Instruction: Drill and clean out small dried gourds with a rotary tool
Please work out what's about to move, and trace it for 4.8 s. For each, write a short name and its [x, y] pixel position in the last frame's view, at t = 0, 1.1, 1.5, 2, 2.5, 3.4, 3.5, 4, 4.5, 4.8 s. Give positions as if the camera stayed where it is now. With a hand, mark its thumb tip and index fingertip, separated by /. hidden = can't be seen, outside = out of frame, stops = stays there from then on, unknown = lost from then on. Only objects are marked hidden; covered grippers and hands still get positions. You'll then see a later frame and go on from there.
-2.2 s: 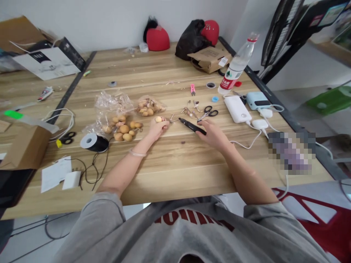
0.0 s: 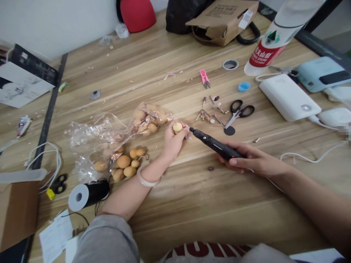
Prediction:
black rotary tool: [217, 146] [220, 150] [219, 150] [219, 150] [219, 151] stops
right hand: [227, 163]/[213, 151] [227, 164]/[211, 148] [226, 165]/[212, 149] [226, 164]/[211, 149] [226, 165]/[210, 151] [225, 169]/[210, 150] stops

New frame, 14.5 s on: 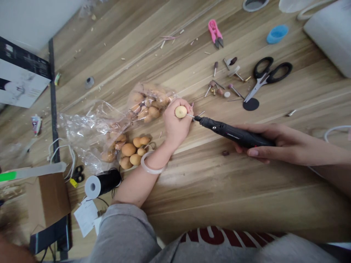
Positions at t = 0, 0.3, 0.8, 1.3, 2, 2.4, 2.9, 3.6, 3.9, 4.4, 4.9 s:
small pale dried gourd: [180, 112] [181, 112] [177, 111] [173, 109] [173, 108] [173, 109] [173, 108] [173, 108] [171, 108] [171, 108] [176, 108]
left hand: [190, 109]/[189, 114] [190, 109]/[189, 114] [187, 109]/[184, 112] [190, 108]/[180, 110] [190, 107]/[180, 109] [191, 106]/[180, 110] [191, 107]/[181, 110] [191, 107]/[181, 110] [189, 107]/[179, 110] [189, 107]/[178, 109] [192, 108]/[183, 111]
right hand: [246, 154]/[224, 133] [244, 154]/[223, 131] [244, 150]/[221, 128] [245, 149]/[222, 126] [245, 151]/[222, 128] [244, 150]/[221, 128] [244, 149]/[221, 127] [245, 151]/[222, 128] [244, 149]/[223, 123] [242, 152]/[224, 121] [242, 155]/[221, 125]

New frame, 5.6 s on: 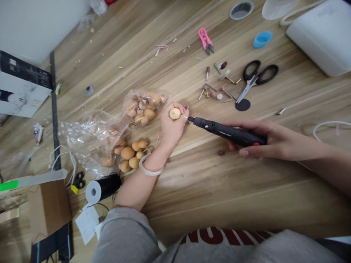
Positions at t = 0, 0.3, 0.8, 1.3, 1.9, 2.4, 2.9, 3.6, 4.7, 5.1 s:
small pale dried gourd: [174, 113] [174, 113] [175, 114] [176, 114] [176, 116] [177, 116] [166, 110] [172, 108] [195, 130] [197, 135]
black rotary tool: [227, 132] [227, 132] [227, 133] [228, 133] [229, 135] [229, 135] [229, 133] [225, 127] [235, 125] [235, 125]
left hand: [188, 112]/[183, 116] [188, 113]/[183, 116] [188, 112]/[184, 116] [187, 112]/[184, 117] [185, 113]/[183, 118] [185, 114]/[184, 119] [181, 113]/[175, 113] [178, 94]/[173, 105] [192, 110]/[196, 119] [204, 109]/[201, 126]
right hand: [236, 153]/[215, 126] [236, 153]/[215, 127] [236, 153]/[215, 127] [236, 154]/[215, 127] [239, 155]/[217, 129] [238, 154]/[215, 130] [237, 152]/[217, 127] [234, 139]/[223, 123] [230, 103]/[234, 111] [220, 138]/[212, 134]

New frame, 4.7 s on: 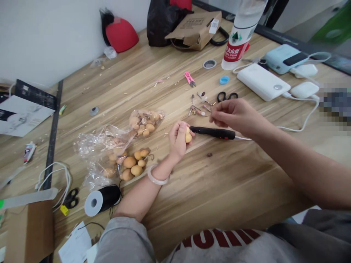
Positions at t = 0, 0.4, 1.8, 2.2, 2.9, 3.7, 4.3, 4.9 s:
small pale dried gourd: [188, 135] [189, 138] [195, 140] [196, 142] [194, 141] [194, 143] stops
thin metal pick: hidden [201, 134] [205, 140] [201, 144] [200, 145] [201, 145] [201, 147] [201, 148]
left hand: [185, 120]/[188, 128] [193, 120]/[192, 133] [197, 124]/[196, 136] [189, 129]/[200, 141] [184, 127]/[197, 141] [184, 131]/[197, 142] stops
right hand: [209, 116]/[213, 122] [205, 138]/[200, 137] [212, 142]/[213, 150] [207, 144]/[206, 150] [205, 147]/[205, 153] [202, 147]/[202, 152] [203, 150]/[207, 155] [203, 150]/[207, 157]

